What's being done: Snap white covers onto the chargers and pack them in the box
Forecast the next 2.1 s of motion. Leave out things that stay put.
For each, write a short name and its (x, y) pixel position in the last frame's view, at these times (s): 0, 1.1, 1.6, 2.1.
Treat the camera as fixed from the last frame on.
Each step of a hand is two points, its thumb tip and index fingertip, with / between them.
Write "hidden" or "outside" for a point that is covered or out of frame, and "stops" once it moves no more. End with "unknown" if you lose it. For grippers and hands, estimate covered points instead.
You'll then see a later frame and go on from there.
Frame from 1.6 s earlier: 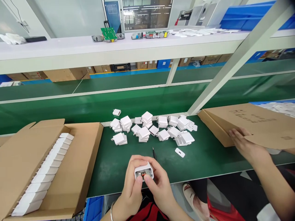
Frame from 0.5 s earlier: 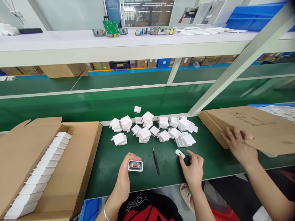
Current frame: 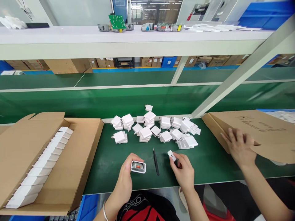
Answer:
white charger cover: (172, 156) (131, 167) (132, 169) (133, 170)
left hand: (128, 160)/(142, 165) (133, 162)/(138, 161) stops
right hand: (172, 158)/(172, 154) (135, 164)/(133, 160) (140, 161)/(134, 161) (138, 167)/(133, 158)

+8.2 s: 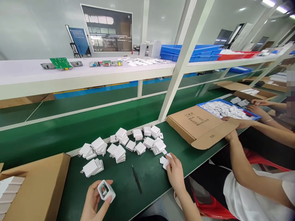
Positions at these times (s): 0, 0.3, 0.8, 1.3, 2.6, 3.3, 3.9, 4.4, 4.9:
white charger: (106, 192) (111, 188) (111, 189) (112, 190) (107, 197) (113, 188) (115, 186) (115, 185) (82, 193)
bunch of white covers: (165, 161) (140, 168) (133, 166) (137, 165) stops
white charger cover: hidden hidden hidden (134, 163) (104, 198) (108, 194) (110, 195) (110, 195) (82, 199)
left hand: (111, 190)/(105, 183) (114, 189)/(108, 182) (114, 189)/(111, 181) (112, 190)/(109, 182) (94, 204)/(102, 188) (98, 197)/(109, 182) (102, 191)/(111, 188) (103, 193)/(111, 185) (76, 200)/(69, 189)
right hand: (170, 164)/(165, 157) (149, 172)/(142, 163) (138, 169)/(132, 165) (136, 162)/(134, 162) (108, 191)/(110, 191) (111, 189)/(110, 184) (109, 193)/(110, 181) (110, 193)/(110, 179) (114, 201)/(110, 183)

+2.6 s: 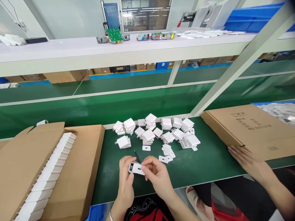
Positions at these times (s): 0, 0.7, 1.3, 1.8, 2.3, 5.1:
white charger: (136, 168) (142, 164) (142, 162) (143, 162) (115, 159) hidden
white charger cover: (139, 169) (141, 167) (143, 168) (143, 168) (119, 163) hidden
white charger: (42, 123) (42, 123) (42, 123) (42, 123) (42, 123) (155, 96)
left hand: (130, 171)/(135, 161) (134, 166)/(142, 158) (137, 163)/(143, 163) (137, 165)/(143, 161) (115, 162)/(110, 152) (144, 109)/(147, 99)
right hand: (143, 165)/(143, 166) (145, 164)/(142, 160) (142, 167)/(142, 157) (142, 167)/(143, 156) (144, 174)/(142, 159) (160, 165)/(160, 162)

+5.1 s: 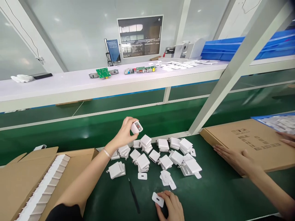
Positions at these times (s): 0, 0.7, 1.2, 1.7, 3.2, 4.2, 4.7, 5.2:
white charger: (136, 128) outside outside outside outside outside stops
white charger cover: (158, 200) (130, 220) outside (129, 218) hidden hidden hidden hidden
white charger: (115, 169) (115, 169) (115, 169) (115, 169) (115, 169) (115, 169) (118, 197) (114, 205)
white charger cover: hidden hidden (166, 195) (166, 195) (166, 195) (161, 201) (159, 201) (152, 199)
white charger: hidden hidden hidden hidden hidden (117, 176) (125, 193) (123, 194)
left hand: (136, 133)/(138, 122) (127, 201)/(133, 189) (118, 204)/(127, 200) (123, 201)/(133, 193) outside (114, 183)/(111, 168) (119, 203)/(123, 186) (116, 209)/(119, 192)
right hand: (158, 201)/(158, 195) (135, 208)/(132, 200) (127, 218)/(129, 190) (132, 207)/(132, 188) (149, 204)/(146, 193) (158, 205)/(155, 195) (160, 202)/(158, 200) (154, 202)/(151, 197)

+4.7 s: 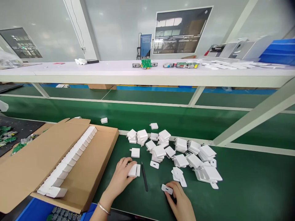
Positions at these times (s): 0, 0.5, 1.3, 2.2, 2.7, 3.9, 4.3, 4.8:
white charger: (133, 171) (134, 171) (140, 181) (142, 177) (140, 176) (143, 183) stops
white charger cover: (167, 189) (161, 185) (141, 183) (143, 184) (141, 185) (143, 193) (147, 199) (145, 198)
left hand: (132, 175)/(138, 164) (135, 175)/(139, 164) (138, 177)/(146, 180) (139, 177)/(146, 175) (137, 178)/(144, 175) (137, 190)/(141, 174) (141, 203)/(143, 176) (142, 194)/(144, 180)
right hand: (168, 190)/(166, 188) (162, 187)/(159, 183) (142, 188)/(138, 177) (141, 178)/(143, 172) (144, 179)/(144, 172) (140, 192)/(143, 175) (146, 201)/(146, 177) (146, 198)/(145, 178)

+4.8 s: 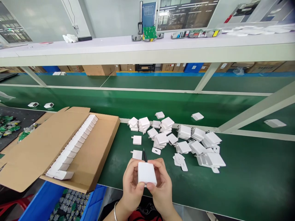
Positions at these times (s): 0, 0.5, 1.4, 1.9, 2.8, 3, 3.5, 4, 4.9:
white charger: (147, 173) (146, 165) (71, 164) (72, 168) (66, 170) stops
white charger cover: (147, 184) (146, 174) hidden hidden hidden hidden hidden hidden hidden
white charger: (137, 155) (137, 155) (137, 155) (137, 155) (136, 158) (133, 165) (135, 173) (139, 171) (143, 165)
white charger cover: (156, 151) (156, 151) (156, 151) (156, 152) (156, 163) (151, 168) (149, 168) (141, 172) (142, 172)
left hand: (144, 181)/(146, 167) (136, 168)/(144, 160) (74, 163)/(70, 160) (73, 164)/(70, 161) (140, 164)/(138, 152) (140, 169)/(133, 156) (142, 173)/(138, 160) (139, 174)/(141, 159) (136, 169)/(144, 165)
right hand: (147, 184)/(147, 165) (149, 172)/(148, 158) (177, 166)/(177, 162) (158, 162)/(159, 153) (157, 166)/(158, 161) (154, 170)/(154, 166) (152, 171)/(153, 168) (145, 177)/(145, 171) (144, 171)/(147, 160)

